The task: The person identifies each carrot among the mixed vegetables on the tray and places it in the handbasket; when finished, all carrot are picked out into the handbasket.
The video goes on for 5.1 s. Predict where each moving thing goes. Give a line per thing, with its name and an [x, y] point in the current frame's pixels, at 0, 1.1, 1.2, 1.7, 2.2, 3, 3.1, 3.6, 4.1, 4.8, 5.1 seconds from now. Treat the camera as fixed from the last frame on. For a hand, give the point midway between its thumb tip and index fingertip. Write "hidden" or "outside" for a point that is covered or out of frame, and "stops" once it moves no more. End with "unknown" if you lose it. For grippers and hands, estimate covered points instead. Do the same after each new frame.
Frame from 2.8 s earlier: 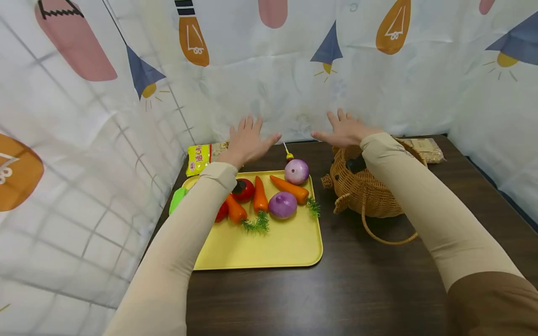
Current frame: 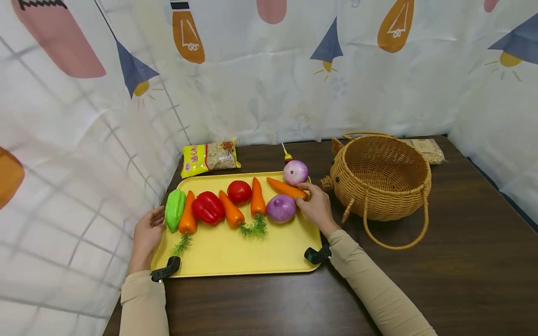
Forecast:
orange carrot with green leaves: [288, 190] [288, 188] [288, 185] [282, 178] [302, 156] [364, 140] [369, 142] [386, 144] [381, 156] [374, 164] [373, 166]
right hand: [289, 193] [288, 190] [288, 188] [287, 181] [310, 158] [373, 133] [380, 134] [400, 138] [389, 148] [375, 157] [372, 161]

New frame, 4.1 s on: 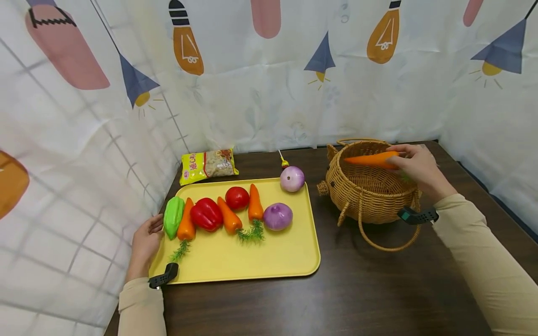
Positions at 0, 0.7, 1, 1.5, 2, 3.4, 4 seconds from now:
orange carrot with green leaves: [374, 161] [367, 168] [366, 171] [366, 176] hidden hidden hidden
right hand: [381, 153] [368, 162] [366, 165] [367, 171] [365, 164] [254, 193] [241, 201]

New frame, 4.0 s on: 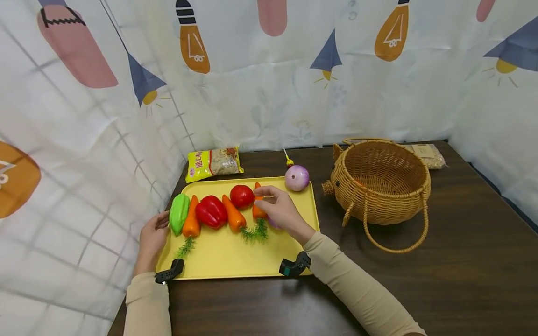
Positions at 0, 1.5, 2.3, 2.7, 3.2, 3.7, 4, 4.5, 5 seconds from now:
orange carrot with green leaves: [258, 203] [258, 201] [259, 203] [259, 203] [260, 201] [262, 192] [262, 189] [270, 173] [280, 162]
right hand: [245, 199] [240, 209] [243, 214] [247, 213] [250, 209] [252, 200] [255, 193] [265, 178] [279, 166]

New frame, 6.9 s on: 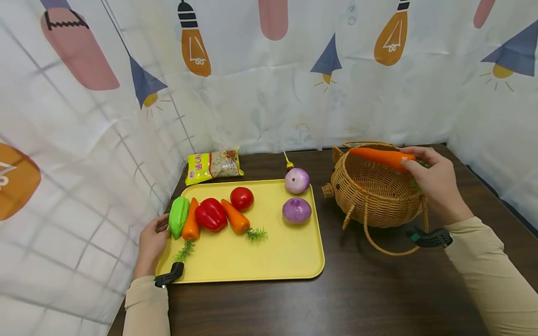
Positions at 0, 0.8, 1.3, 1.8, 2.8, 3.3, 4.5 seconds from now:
orange carrot with green leaves: [384, 158] [383, 163] [376, 166] [374, 172] [374, 177] [376, 187] [376, 187]
right hand: [398, 155] [389, 156] [379, 160] [374, 164] [375, 170] [368, 162] [250, 200]

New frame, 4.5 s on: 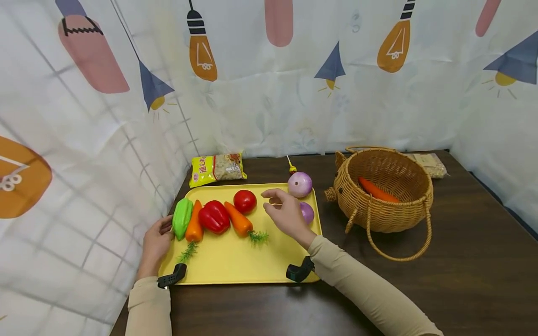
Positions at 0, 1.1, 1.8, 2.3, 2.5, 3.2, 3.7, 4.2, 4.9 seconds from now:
orange carrot with green leaves: [239, 220] [237, 218] [238, 218] [241, 212] [243, 209] [264, 186] [281, 176] [310, 164] [356, 159]
right hand: [254, 202] [229, 223] [232, 227] [237, 220] [239, 216] [263, 189] [282, 177] [317, 162] [366, 157]

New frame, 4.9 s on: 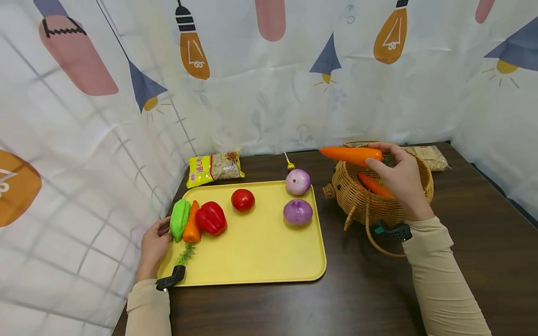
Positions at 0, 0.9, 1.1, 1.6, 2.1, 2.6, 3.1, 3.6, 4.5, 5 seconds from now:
orange carrot with green leaves: [353, 155] [388, 156] [388, 156] [380, 163] [371, 169] [371, 176] [371, 185] stops
right hand: [364, 152] [399, 151] [395, 152] [386, 157] [373, 162] [371, 170] [376, 171] [355, 171] [279, 202] [227, 229]

